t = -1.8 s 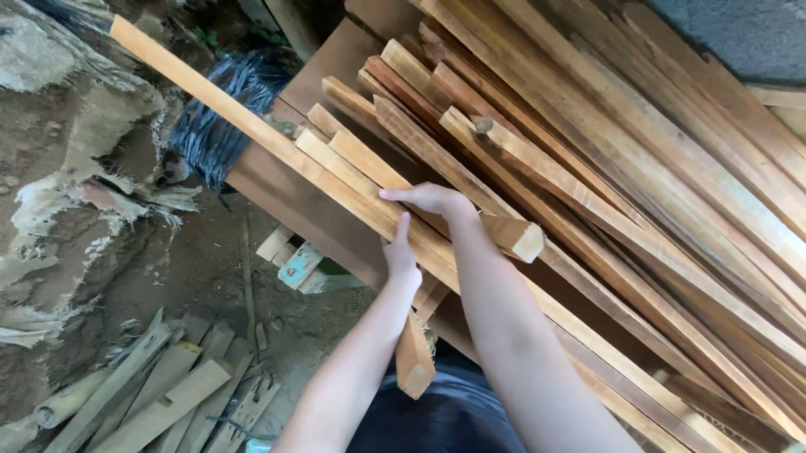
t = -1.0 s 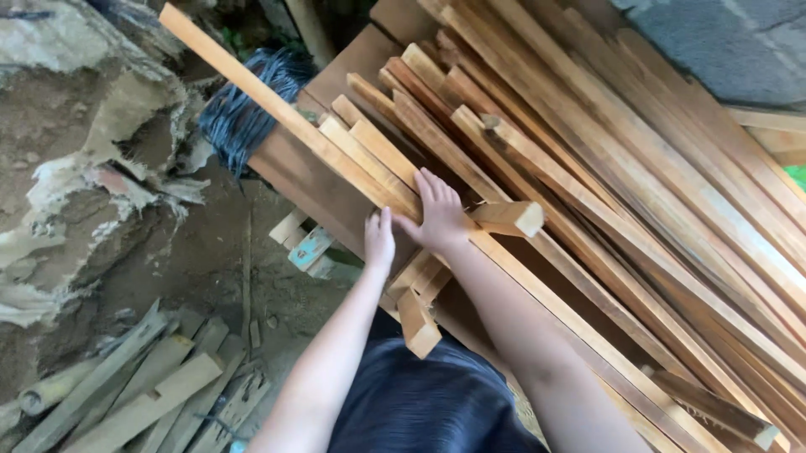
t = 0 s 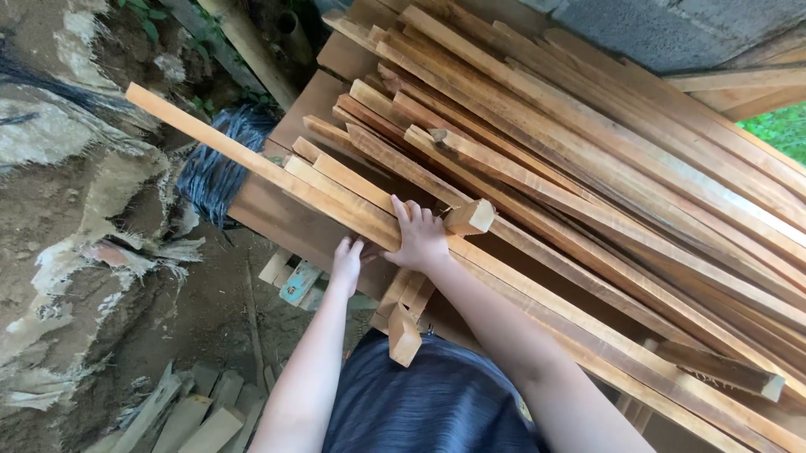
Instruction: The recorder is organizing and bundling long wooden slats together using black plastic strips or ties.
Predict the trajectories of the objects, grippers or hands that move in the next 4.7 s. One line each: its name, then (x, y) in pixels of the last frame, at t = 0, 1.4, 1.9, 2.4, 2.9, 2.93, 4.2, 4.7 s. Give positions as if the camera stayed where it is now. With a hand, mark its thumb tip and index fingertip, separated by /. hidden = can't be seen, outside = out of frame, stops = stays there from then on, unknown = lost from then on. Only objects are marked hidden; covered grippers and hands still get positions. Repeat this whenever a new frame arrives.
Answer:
bundle of long wooden slats: (523, 308) (526, 310) (524, 304) (518, 300) (516, 297) (516, 296) (551, 323) (568, 332)
left hand: (364, 238)/(363, 231) (366, 243)/(361, 241) (343, 224)/(333, 228) (336, 236)/(364, 237) (374, 211)/(374, 234) (375, 212)/(374, 234) (534, 350)/(584, 305) (524, 341)/(570, 302)
right hand: (384, 257)/(396, 198) (390, 258)/(400, 200) (392, 258)/(400, 200) (369, 236)/(400, 201) (370, 214)/(405, 219) (370, 215)/(405, 219) (615, 366)/(568, 352) (629, 361)/(583, 346)

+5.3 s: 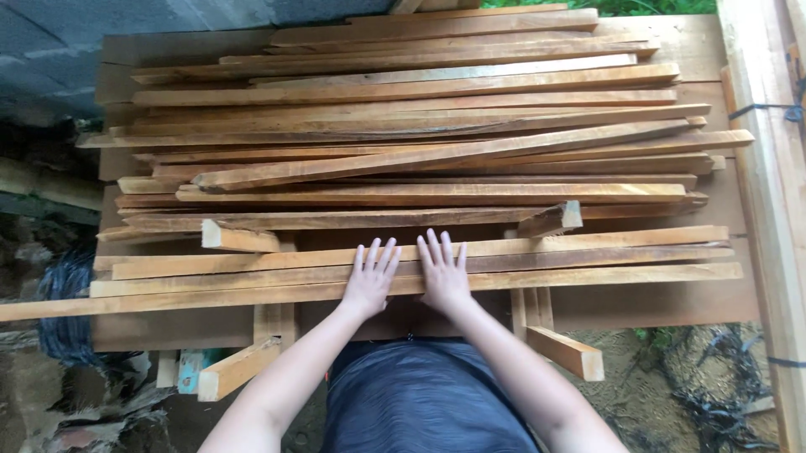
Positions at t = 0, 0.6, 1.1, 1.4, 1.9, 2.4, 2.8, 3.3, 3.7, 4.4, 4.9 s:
bundle of long wooden slats: (403, 269) (405, 265) (401, 264) (406, 265) (402, 262) (403, 266) (402, 268) (376, 256) stops
left hand: (379, 300)/(396, 250) (384, 291)/(401, 251) (382, 294)/(402, 251) (398, 297)/(402, 246) (293, 286)/(281, 250) (269, 288)/(263, 256) (272, 289)/(266, 258) (266, 292)/(261, 262) (199, 302)/(184, 273) (114, 332)/(114, 318) (79, 329)/(82, 321)
right hand: (424, 300)/(422, 239) (399, 282)/(414, 243) (397, 281)/(410, 244) (398, 284)/(400, 237) (353, 285)/(355, 249) (343, 297)/(356, 254) (341, 304)/(354, 258) (309, 306)/(309, 282) (225, 306)/(220, 276) (176, 308)/(190, 281) (89, 321)/(124, 318)

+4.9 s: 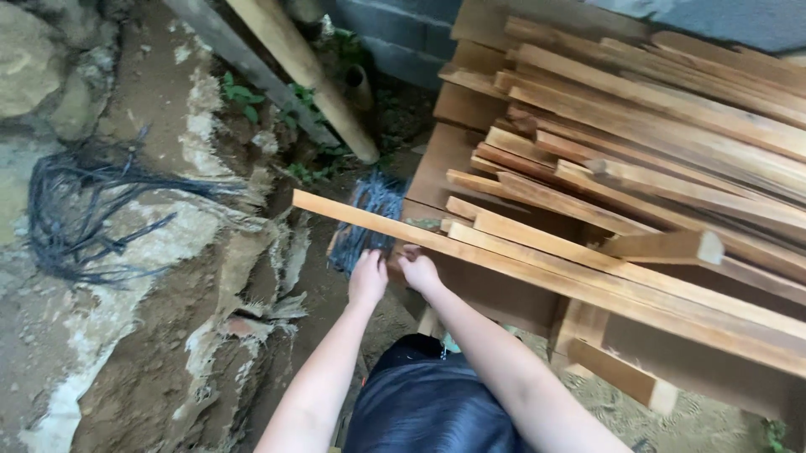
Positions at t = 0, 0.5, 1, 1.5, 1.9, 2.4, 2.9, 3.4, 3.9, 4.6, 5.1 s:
black plastic strip: (384, 255) (391, 259) (413, 287) (500, 295) (528, 273) (558, 277) (548, 282) (548, 278) (544, 294) (549, 277) (580, 290)
left hand: (383, 263)/(382, 255) (387, 267)/(392, 259) (386, 270)/(392, 263) (465, 277)/(480, 284) (535, 274)/(539, 283) (521, 271)/(514, 270) (483, 279)/(493, 277) (496, 289)/(503, 283) (510, 295)/(501, 298) (522, 331)/(517, 328) (518, 362)/(521, 334)
right hand: (393, 259)/(405, 266) (401, 245)/(406, 253) (436, 302)/(444, 302) (527, 307)/(528, 307) (554, 279)/(547, 266) (540, 228)/(533, 222) (526, 229)/(528, 242) (523, 229)/(528, 238) (580, 272)/(558, 256) (559, 240)/(555, 247) (600, 236)/(594, 256)

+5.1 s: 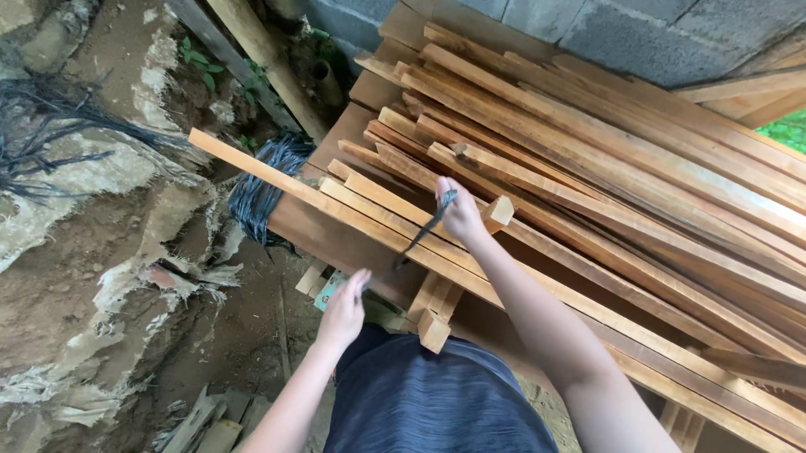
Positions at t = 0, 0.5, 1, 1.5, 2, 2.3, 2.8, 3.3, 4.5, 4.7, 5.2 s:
black plastic strip: (422, 233) (413, 224) (391, 206) (404, 203) (418, 223) (418, 224) (417, 227) (413, 228) (429, 205) (423, 198) (417, 215)
left hand: (358, 295)/(369, 272) (422, 229)/(436, 216) (405, 217)/(419, 214) (443, 194)/(448, 190) (443, 186)/(450, 182) (445, 167)/(439, 154) (422, 206)/(405, 240) (414, 214)/(405, 247) (430, 218)/(428, 226) (432, 213)/(434, 218) (422, 210)/(420, 217)
right hand: (439, 180)/(436, 202) (371, 168)/(369, 173) (419, 226)/(413, 219) (430, 219)/(425, 219) (426, 218)/(428, 220) (427, 212)/(428, 218) (429, 208)/(430, 222) (418, 218)/(422, 229) (439, 174)/(431, 177) (422, 178)/(417, 183) (426, 219)/(419, 217)

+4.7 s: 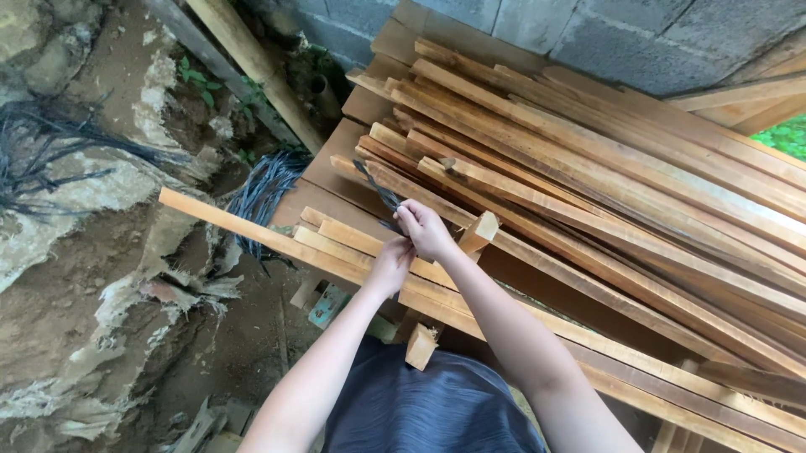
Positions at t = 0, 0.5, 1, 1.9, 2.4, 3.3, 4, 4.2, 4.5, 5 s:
black plastic strip: (403, 230) (400, 245) (405, 257) (408, 257) (408, 262) stops
left hand: (412, 246)/(415, 250) (404, 242)/(403, 248) (424, 235)/(421, 240) (410, 246)/(409, 254) (408, 251)/(408, 254) (397, 284)/(395, 302) (403, 266)/(399, 272) (409, 264)/(401, 279) (409, 269)/(406, 288) (411, 263)/(410, 281)
right hand: (401, 211)/(396, 216) (411, 248)/(404, 246) (415, 249)/(408, 246) (413, 240)/(419, 238) (422, 261)/(414, 261) (418, 241)/(418, 251) (426, 232)/(418, 239) (424, 234)/(416, 239) (414, 259)/(414, 258) (417, 258)/(418, 257)

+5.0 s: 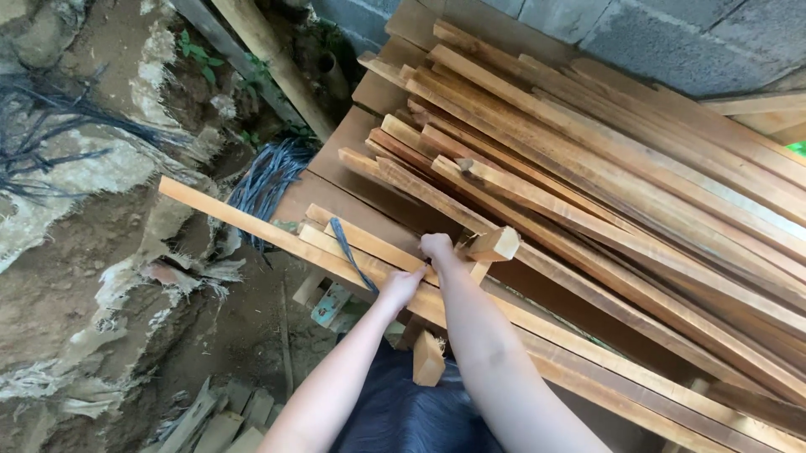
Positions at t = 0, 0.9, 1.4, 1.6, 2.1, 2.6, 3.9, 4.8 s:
black plastic strip: (426, 266) (426, 263) (425, 263) (425, 261) (422, 261) (416, 269) (413, 273) (412, 250)
left hand: (425, 272)/(423, 291) (425, 265)/(418, 284) (425, 266)/(422, 286) (423, 271)/(424, 285) (418, 272)/(421, 292) (383, 289)/(393, 308) (355, 289)/(350, 298) (407, 259)/(413, 248)
right hand: (427, 258)/(427, 256) (426, 247)/(423, 255) (426, 238)/(422, 244) (431, 243)/(420, 248) (433, 241)/(422, 243) (439, 230)/(431, 236) (415, 234)/(416, 234) (413, 253)/(411, 254)

